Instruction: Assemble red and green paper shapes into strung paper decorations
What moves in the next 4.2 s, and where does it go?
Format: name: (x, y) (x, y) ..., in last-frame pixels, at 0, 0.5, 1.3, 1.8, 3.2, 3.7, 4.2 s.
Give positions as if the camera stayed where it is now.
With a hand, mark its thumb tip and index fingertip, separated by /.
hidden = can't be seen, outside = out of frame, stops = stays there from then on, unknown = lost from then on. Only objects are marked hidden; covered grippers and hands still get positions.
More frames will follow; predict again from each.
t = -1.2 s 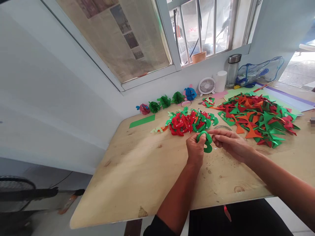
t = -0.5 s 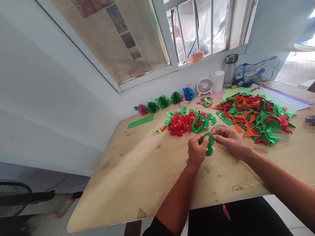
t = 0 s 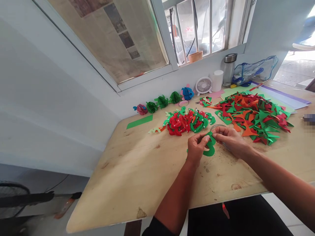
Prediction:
green paper cutout shape: (209, 144) (200, 140) (198, 139) (201, 138) (206, 144) stops
left hand: (210, 137)/(212, 137) (203, 133)/(200, 135) (201, 133)/(199, 133) (205, 134)/(202, 133) (212, 140)/(212, 141) (212, 140)/(211, 141) (212, 138)/(210, 141)
right hand: (211, 135)/(213, 137) (211, 140)/(211, 141) (213, 144)/(215, 148) (213, 137)/(215, 139) (212, 137)/(213, 139) (212, 136)/(212, 138) unknown

